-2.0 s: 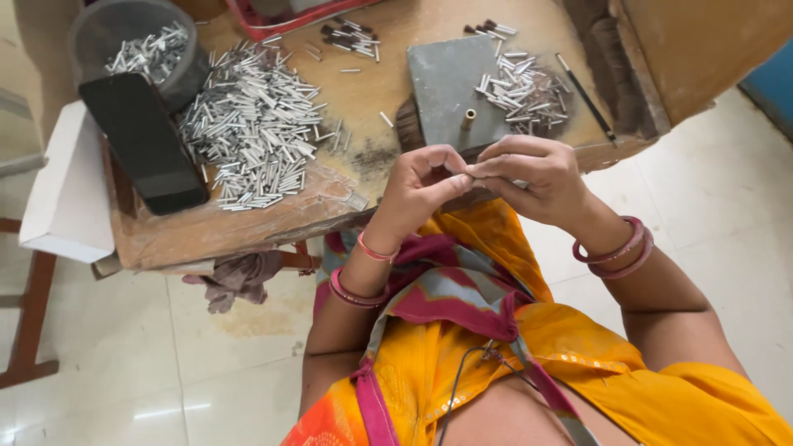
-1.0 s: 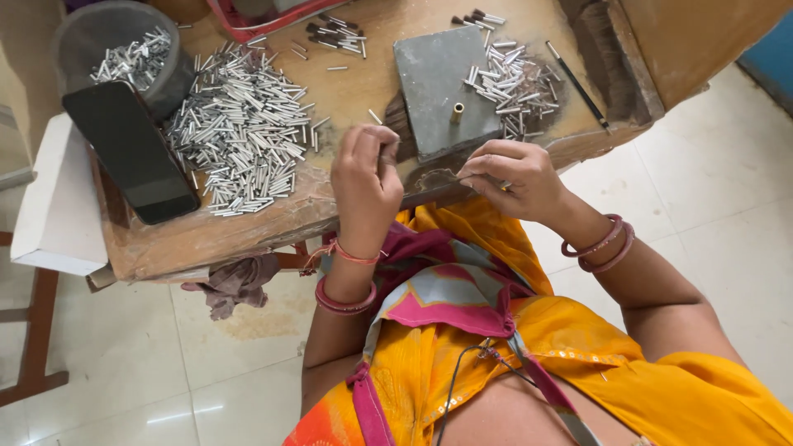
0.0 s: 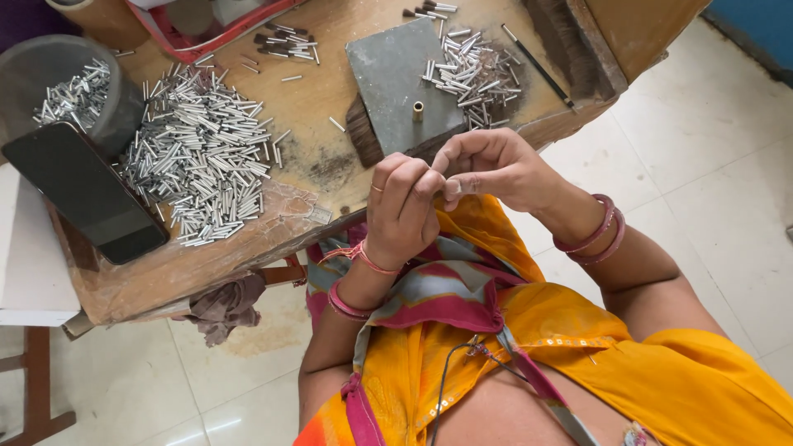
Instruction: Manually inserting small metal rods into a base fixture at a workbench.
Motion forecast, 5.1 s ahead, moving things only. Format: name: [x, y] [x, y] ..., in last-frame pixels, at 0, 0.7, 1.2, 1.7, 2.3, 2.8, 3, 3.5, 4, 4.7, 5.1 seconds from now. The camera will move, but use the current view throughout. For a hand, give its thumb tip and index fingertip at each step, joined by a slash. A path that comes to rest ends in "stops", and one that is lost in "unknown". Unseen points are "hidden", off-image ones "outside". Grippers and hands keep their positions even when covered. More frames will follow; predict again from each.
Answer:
small silver metal tube: [440, 171] [447, 175] [446, 179] [450, 181] [453, 186] [455, 184] [452, 185] [432, 174] [435, 179] [440, 187] [442, 191]
left hand: [432, 184]/[436, 171] [442, 182]/[427, 180] [444, 186]/[429, 185] [444, 187]/[433, 184] [440, 185]/[439, 190] [449, 189]/[439, 184] [449, 192]/[439, 187] [431, 178]/[417, 179] [427, 181]/[417, 180] [431, 187]/[424, 191] [435, 191]/[426, 193]
right hand: [458, 179]/[443, 169] [476, 174]/[465, 166] [466, 177]/[462, 172] [462, 184]/[453, 157] [465, 186]/[462, 172] [465, 182]/[468, 176] [464, 184]/[467, 175] [459, 176]/[464, 173] [439, 185]/[436, 163] [454, 184]/[453, 178] [454, 191]/[454, 184]

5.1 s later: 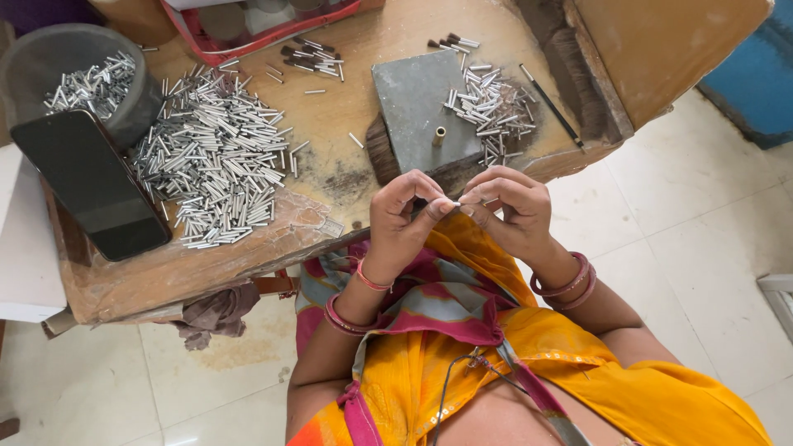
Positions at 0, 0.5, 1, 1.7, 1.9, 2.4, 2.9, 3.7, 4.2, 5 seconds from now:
left hand: [450, 203]/[441, 204] [450, 203]/[440, 201] [451, 203]/[443, 209] [460, 206]/[447, 209] [462, 206]/[447, 207] [462, 212]/[452, 210] [450, 199]/[440, 201] [444, 203]/[433, 204] [447, 202]/[436, 207] [419, 190]/[416, 197]
right hand: [466, 205]/[468, 198] [467, 200]/[463, 194] [464, 203]/[465, 195] [467, 203]/[468, 196] [468, 203]/[469, 198] [471, 206]/[470, 203] [461, 198]/[462, 189] [448, 204]/[450, 194] [455, 202]/[458, 193] [428, 204]/[425, 184]

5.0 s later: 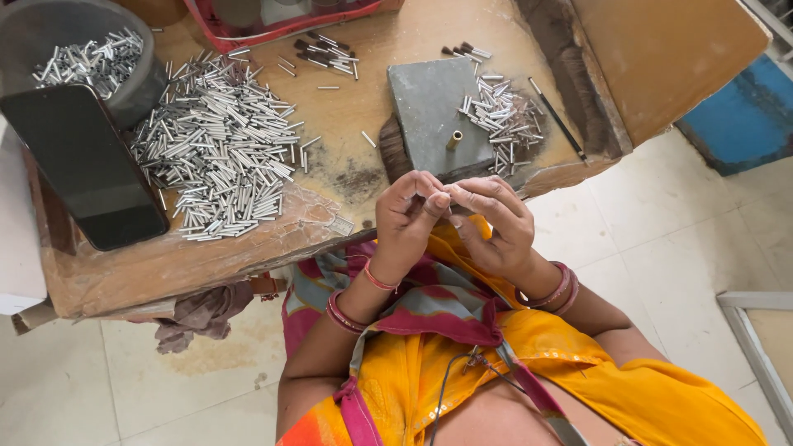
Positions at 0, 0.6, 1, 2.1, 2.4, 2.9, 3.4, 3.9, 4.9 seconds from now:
small silver metal tube: hidden hidden [460, 218] [471, 223] [473, 222] [485, 219] [499, 214] hidden hidden
left hand: [445, 196]/[440, 203] [470, 227]/[455, 227] [467, 228]/[453, 228] [478, 232]/[459, 228] [480, 231]/[461, 227] [474, 218]/[460, 219] [464, 221]/[453, 227] [451, 218]/[443, 227] [346, 145]/[348, 132]
right hand: [455, 211]/[457, 190] [481, 230]/[478, 219] [471, 228]/[467, 214] [481, 216]/[475, 215] [481, 217]/[475, 214] [482, 218]/[475, 201] [505, 207]/[502, 202] [470, 209]/[459, 198] [469, 162]/[473, 138]

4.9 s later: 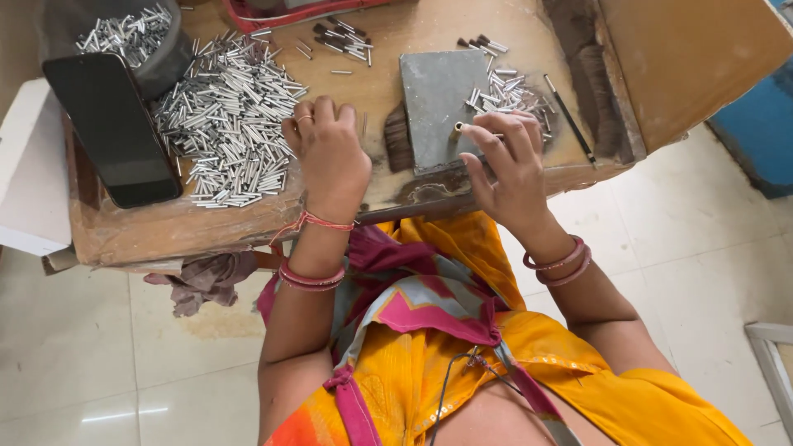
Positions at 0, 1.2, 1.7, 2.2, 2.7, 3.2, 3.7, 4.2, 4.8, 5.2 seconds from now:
left hand: [351, 133]/[353, 120] [382, 112]/[392, 100] [353, 112]/[388, 103] [358, 113]/[389, 110] [363, 114]/[392, 116] [372, 116]/[393, 118] [351, 112]/[378, 109] [378, 137]/[385, 131] [390, 172]/[390, 160] [398, 169]/[393, 157]
right hand: [466, 152]/[469, 127] [405, 194]/[401, 170] [396, 187]/[389, 173] [385, 183]/[382, 169] [383, 179]/[380, 170] [384, 182]/[381, 169] [389, 186]/[384, 170] [395, 174]/[388, 157] [399, 172]/[400, 163] [431, 191]/[433, 185]

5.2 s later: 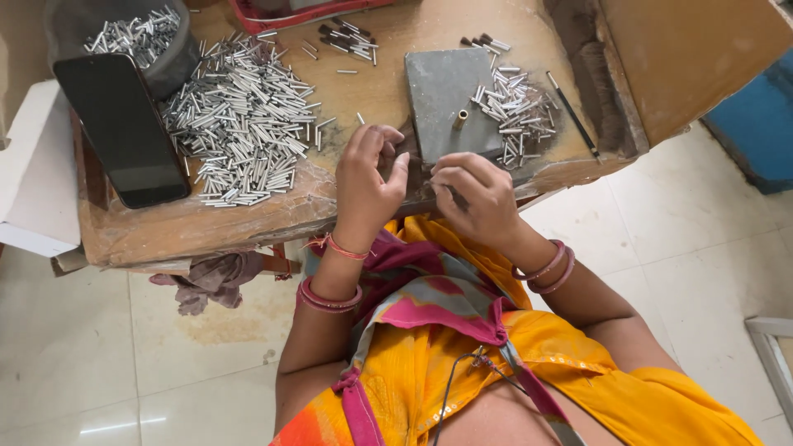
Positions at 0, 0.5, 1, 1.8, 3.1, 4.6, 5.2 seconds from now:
tuft of brown bristles: [428, 181] [425, 196] [444, 190] hidden hidden hidden hidden
left hand: [404, 159]/[399, 147] [403, 157]/[401, 150] [430, 192]/[453, 162] [473, 203]/[470, 201] [358, 137]/[346, 126] [351, 140]/[349, 135] [357, 139]/[355, 137]
right hand: [438, 181]/[440, 174] [436, 202]/[435, 191] [457, 197]/[458, 190] [477, 219]/[488, 191] [499, 167]/[498, 160] stops

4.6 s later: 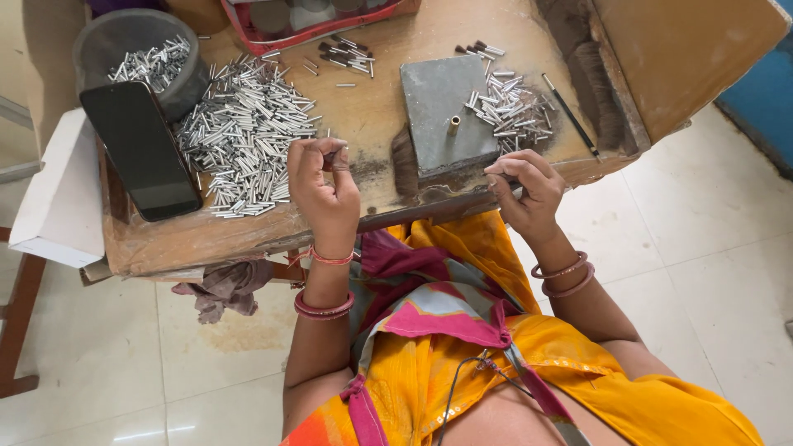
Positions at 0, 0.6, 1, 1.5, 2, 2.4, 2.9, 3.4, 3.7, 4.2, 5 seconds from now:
left hand: [343, 150]/[340, 146] [349, 149]/[346, 147] [361, 158]/[356, 154] [370, 165]/[367, 161] [370, 166]/[368, 163] [367, 164]/[364, 160] [362, 155]/[356, 153] [362, 161]/[360, 158] [364, 162]/[361, 159] [363, 163]/[360, 160] [371, 165]/[367, 163]
right hand: [490, 173]/[493, 167] [486, 172]/[491, 168] [484, 173]/[486, 171] [478, 179]/[481, 177] [478, 180]/[480, 177] [479, 179]/[480, 177] [479, 177]/[483, 174] [478, 178]/[481, 174] [477, 179]/[482, 174] [480, 182]/[485, 177] [482, 188]/[485, 185]

